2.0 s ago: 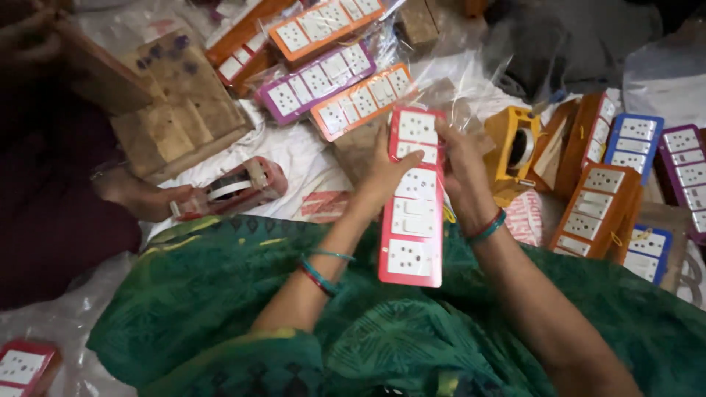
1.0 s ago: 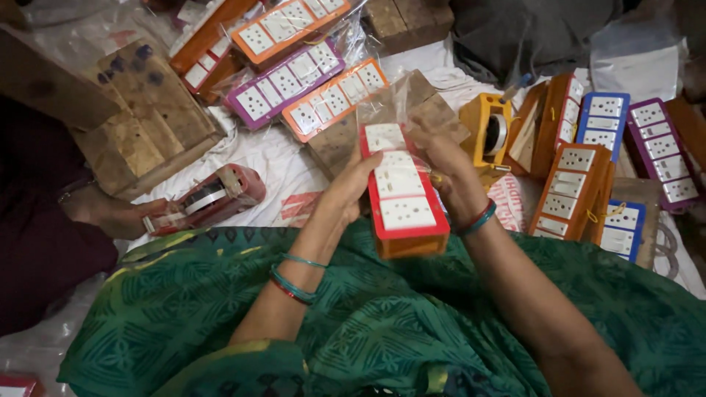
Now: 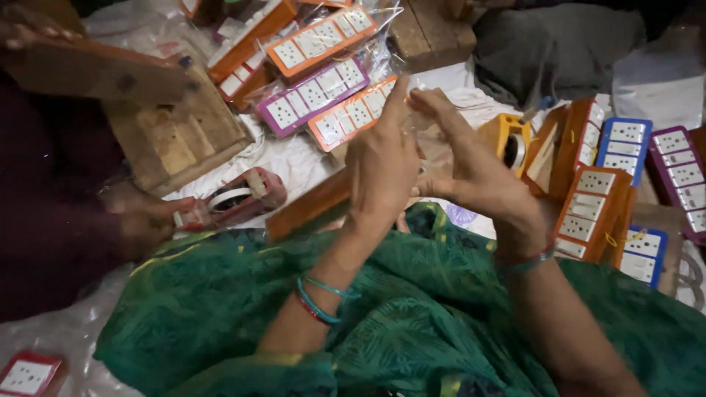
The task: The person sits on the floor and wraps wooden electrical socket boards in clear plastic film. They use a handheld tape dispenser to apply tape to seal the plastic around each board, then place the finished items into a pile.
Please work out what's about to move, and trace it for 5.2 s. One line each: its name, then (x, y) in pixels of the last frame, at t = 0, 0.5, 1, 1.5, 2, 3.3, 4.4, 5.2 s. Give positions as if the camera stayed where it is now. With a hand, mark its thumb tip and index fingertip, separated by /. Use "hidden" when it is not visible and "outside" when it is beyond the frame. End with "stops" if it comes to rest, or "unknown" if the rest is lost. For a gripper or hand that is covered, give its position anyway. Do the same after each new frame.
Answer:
red-faced wooden socket board in clear plastic: (344, 196) (431, 147) (418, 147) (398, 166) (406, 171) (534, 145) (416, 162) (403, 172)
left hand: (404, 129)/(395, 75) (446, 197)/(436, 73) (421, 170)/(417, 125) (396, 185)/(393, 139) (401, 194)/(399, 140) (446, 181)/(452, 149) (369, 156)/(384, 137) (362, 163)/(366, 160)
right hand: (421, 195)/(429, 106) (461, 151)/(462, 107) (571, 64)/(540, 57) (587, 90)/(589, 86) (460, 128)/(469, 98) (619, 95)/(622, 90) (494, 130)/(493, 128) (471, 157)/(474, 155)

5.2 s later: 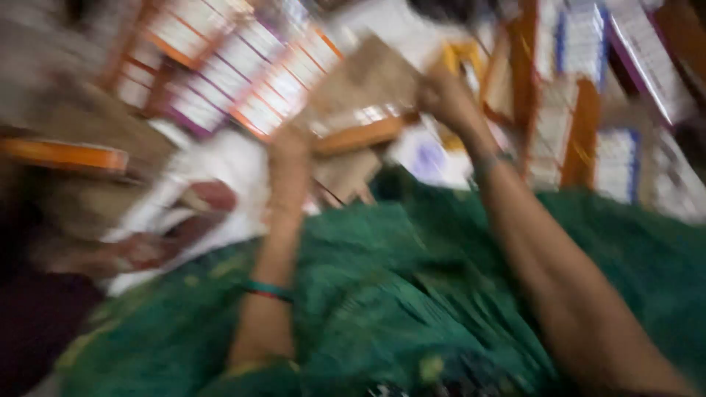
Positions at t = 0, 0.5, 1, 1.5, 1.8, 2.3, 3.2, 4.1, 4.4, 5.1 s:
red-faced wooden socket board in clear plastic: (353, 132) (365, 121) (348, 128) (356, 127) (358, 123) (356, 125) (355, 129) (361, 121) (365, 114) (357, 127)
left hand: (305, 137)/(308, 131) (309, 134)/(310, 127) (299, 133)/(302, 132) (305, 166)/(305, 149) (322, 154)/(321, 137) (318, 151)/(320, 132) (341, 145)/(342, 129) (345, 142)/(355, 116) (345, 142)/(355, 114) (299, 142)/(303, 139)
right hand: (422, 95)/(425, 92) (406, 79)/(408, 68) (401, 96)/(403, 92) (407, 84)/(413, 80) (409, 80)/(419, 75) (496, 69)/(504, 71) (481, 130)/(485, 131) (367, 126)/(385, 117) (364, 129)/(386, 127) (355, 127)/(351, 109)

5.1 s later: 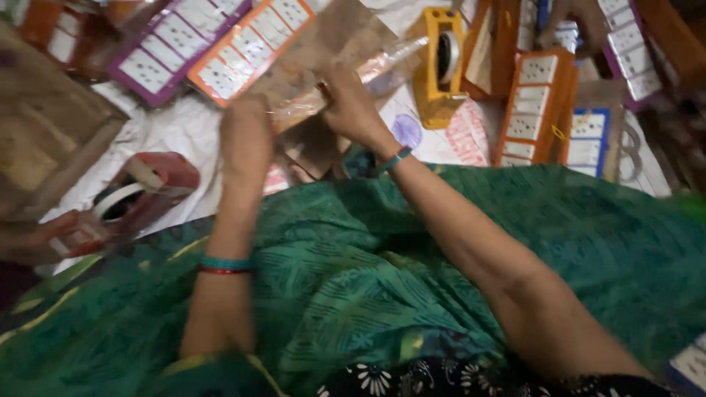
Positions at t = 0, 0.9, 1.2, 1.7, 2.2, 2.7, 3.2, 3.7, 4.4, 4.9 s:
red-faced wooden socket board in clear plastic: (325, 97) (331, 83) (338, 78) (343, 78) (343, 83) (346, 89) (342, 81) (333, 99) (315, 113) (303, 118)
left hand: (262, 112)/(266, 108) (296, 131)/(295, 103) (291, 128)/(297, 109) (293, 126)/(296, 113) (306, 126)/(307, 111) (311, 120)/(317, 108) (316, 124)/(314, 103) (271, 131)/(264, 111) (335, 107)/(331, 65) (337, 108)/(321, 38)
right hand: (324, 97)/(319, 77) (362, 75)/(357, 33) (443, 31)/(463, 7) (454, 57)/(452, 66) (421, 106)/(425, 98) (336, 77)/(338, 78) (322, 115)/(340, 103) (401, 73)/(411, 69) (454, 66)/(452, 63) (435, 107)/(436, 108)

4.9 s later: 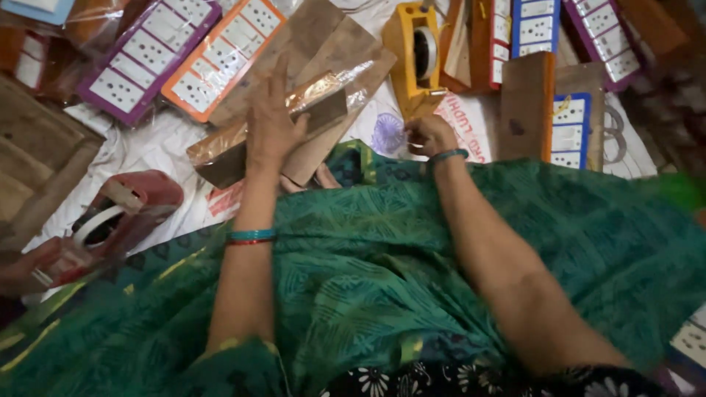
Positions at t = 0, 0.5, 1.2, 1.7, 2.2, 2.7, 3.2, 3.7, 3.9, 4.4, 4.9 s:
red-faced wooden socket board in clear plastic: (274, 127) (288, 117) (290, 121) (279, 57) (304, 50) (314, 66) (304, 63) (309, 69) (311, 66) (321, 68) (294, 84)
left hand: (308, 114)/(282, 45) (305, 103)/(299, 65) (316, 135)/(320, 82) (288, 86)/(255, 48) (324, 46)/outside (308, 34)/(313, 5) (286, 42)/(296, 36) (298, 58)/(297, 17) (281, 43)/(286, 39) (308, 33)/(307, 33) (240, 42)/(221, 3)
right hand: (410, 104)/(411, 105) (321, 76)/(330, 69) (331, 121)/(348, 106) (364, 53)/(366, 44) (344, 50)/outside (324, 38)/(309, 10) (316, 49)/(314, 31) (318, 50)/(296, 10) (315, 42)/(306, 27) (336, 16)/(326, 7) (371, 10)/outside

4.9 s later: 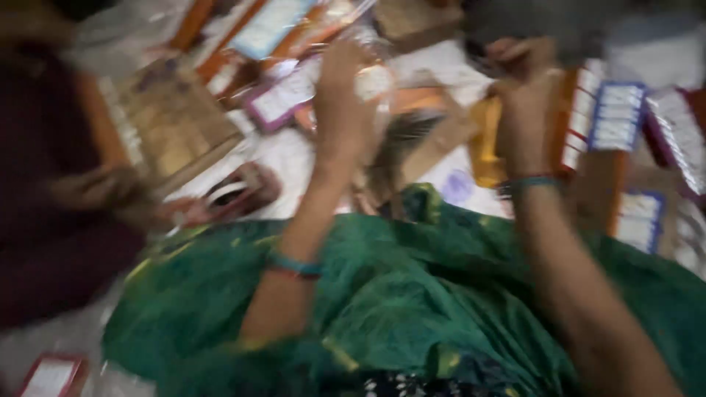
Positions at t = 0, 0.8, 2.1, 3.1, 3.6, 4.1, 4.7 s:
red-faced wooden socket board in clear plastic: (399, 127) (401, 111) (403, 125) (406, 130) (403, 126) (417, 116) (411, 115)
left hand: (371, 91)/(368, 65) (408, 131)/(369, 94) (399, 97)/(401, 82) (410, 126)/(404, 91) (386, 115)/(391, 103) (411, 105)/(411, 96) (403, 103)/(404, 94)
right hand: (472, 88)/(484, 65) (404, 125)/(426, 83) (409, 97)/(418, 90) (412, 102)/(406, 96) (482, 98)/(488, 72) (504, 145)/(502, 146) (478, 175)/(482, 177)

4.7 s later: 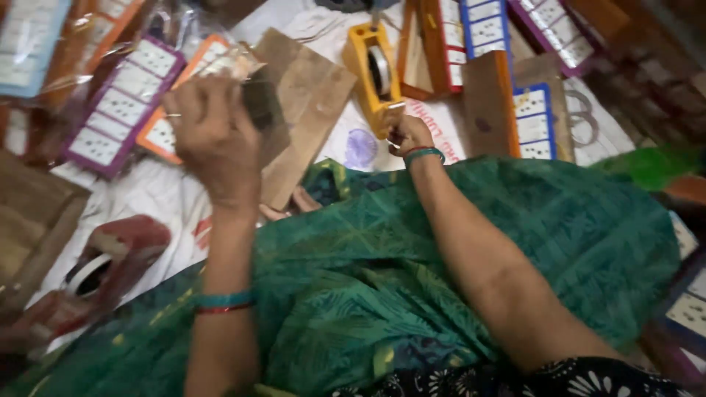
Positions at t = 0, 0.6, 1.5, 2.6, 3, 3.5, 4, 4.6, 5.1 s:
red-faced wooden socket board in clear plastic: (252, 99) (251, 101) (256, 91) (252, 109) (250, 101) (248, 113) (254, 97) (220, 141) (211, 157)
left hand: (234, 89)/(229, 79) (249, 95)/(204, 50) (254, 91)/(229, 51) (242, 110)/(225, 74) (249, 103)/(194, 55) (246, 99)/(173, 53) (228, 85)/(221, 54) (194, 122)/(168, 105) (165, 185)/(132, 162)
right hand: (376, 122)/(381, 123) (242, 63)/(244, 65) (277, 98)/(289, 90) (398, 82)/(397, 84) (356, 119)/(361, 123) (252, 71)/(258, 63) (255, 101)/(271, 84) (261, 172)/(246, 130) (406, 59)/(410, 57)

